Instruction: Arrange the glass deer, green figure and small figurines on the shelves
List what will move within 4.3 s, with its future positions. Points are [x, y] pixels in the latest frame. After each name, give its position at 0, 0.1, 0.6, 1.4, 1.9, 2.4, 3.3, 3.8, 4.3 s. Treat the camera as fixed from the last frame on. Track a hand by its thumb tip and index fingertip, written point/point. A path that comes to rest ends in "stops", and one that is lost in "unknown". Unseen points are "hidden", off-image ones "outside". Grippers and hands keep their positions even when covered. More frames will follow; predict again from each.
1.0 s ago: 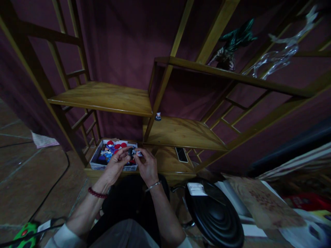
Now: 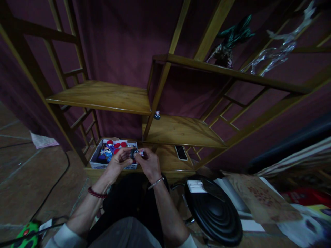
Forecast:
small white figurine with black round base: [138, 154] [138, 154] [139, 154] [142, 154] [147, 157] [151, 158] [153, 159] stops
left hand: [134, 160]/[132, 149] [134, 160]/[133, 150] [136, 160]/[135, 150] [138, 158]/[137, 151] [142, 161]/[142, 153] [145, 162]/[147, 154] [148, 161]/[149, 157] stops
right hand: [137, 154]/[137, 152] [137, 154]/[137, 152] [138, 153]/[138, 152] [143, 156]/[139, 152] [148, 160]/[145, 152] [152, 159]/[150, 151] [154, 159]/[153, 152] stops

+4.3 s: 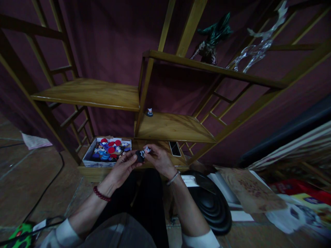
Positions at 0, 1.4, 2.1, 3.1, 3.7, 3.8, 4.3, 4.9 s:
left hand: [138, 156]/[138, 152] [137, 159]/[138, 153] [137, 159]/[137, 151] [135, 157]/[138, 152] [137, 155]/[140, 146] stops
right hand: [145, 154]/[143, 149] [140, 157]/[140, 152] [140, 156]/[141, 155] [139, 158]/[138, 152] [144, 154]/[141, 146] stops

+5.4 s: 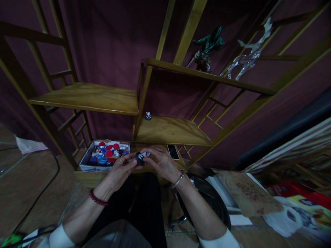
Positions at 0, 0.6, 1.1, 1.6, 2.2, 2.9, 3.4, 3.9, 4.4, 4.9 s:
left hand: [138, 161]/[140, 155] [137, 162]/[138, 154] [137, 162]/[138, 153] [138, 164]/[138, 154] [138, 164]/[138, 154] [136, 160]/[137, 149] [138, 161]/[139, 150] [140, 160]/[141, 150] [141, 160]/[142, 152] [138, 164]/[140, 155]

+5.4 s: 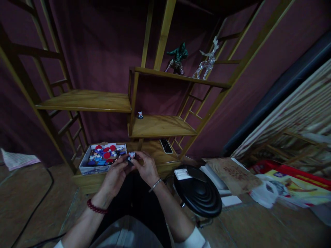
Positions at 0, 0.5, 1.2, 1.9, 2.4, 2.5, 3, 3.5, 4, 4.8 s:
small white figurine with black round base: [131, 158] [126, 169] [126, 173] [128, 172] [126, 171] [127, 171] [125, 171] [127, 169] [125, 164] [131, 151]
left hand: [129, 163]/[129, 155] [124, 175]/[126, 167] [125, 180]/[126, 172] [126, 178]/[128, 171] [125, 178]/[127, 170] [126, 178]/[128, 170] [124, 177]/[126, 170] [126, 174]/[127, 168] [125, 169]/[125, 166] [131, 156]/[130, 152]
right hand: [132, 159]/[131, 154] [127, 172]/[126, 165] [127, 175]/[126, 171] [128, 174]/[127, 171] [127, 174]/[126, 170] [128, 174]/[126, 171] [126, 173]/[124, 169] [128, 171]/[127, 168] [125, 167]/[124, 162] [132, 158]/[133, 148]

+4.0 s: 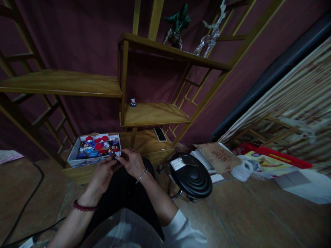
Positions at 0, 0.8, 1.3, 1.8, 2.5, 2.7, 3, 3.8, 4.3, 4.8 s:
small white figurine with black round base: [117, 155] [123, 142] [130, 136] [141, 125] [149, 109] [150, 109] [151, 108] [151, 104] [148, 103] [147, 101]
left hand: [118, 161]/[117, 157] [124, 147]/[122, 143] [133, 139]/[131, 134] [140, 128]/[139, 124] [149, 115]/[151, 109] [150, 114]/[153, 110] [153, 111]/[154, 110] [153, 107]/[152, 105] [147, 107]/[147, 104] [146, 109]/[148, 103]
right hand: [118, 158]/[117, 153] [125, 148]/[126, 138] [131, 143]/[131, 132] [141, 131]/[142, 123] [148, 114]/[148, 108] [149, 113]/[150, 109] [150, 113]/[150, 109] [150, 109]/[150, 106] [148, 106]/[148, 106] [147, 105]/[146, 104]

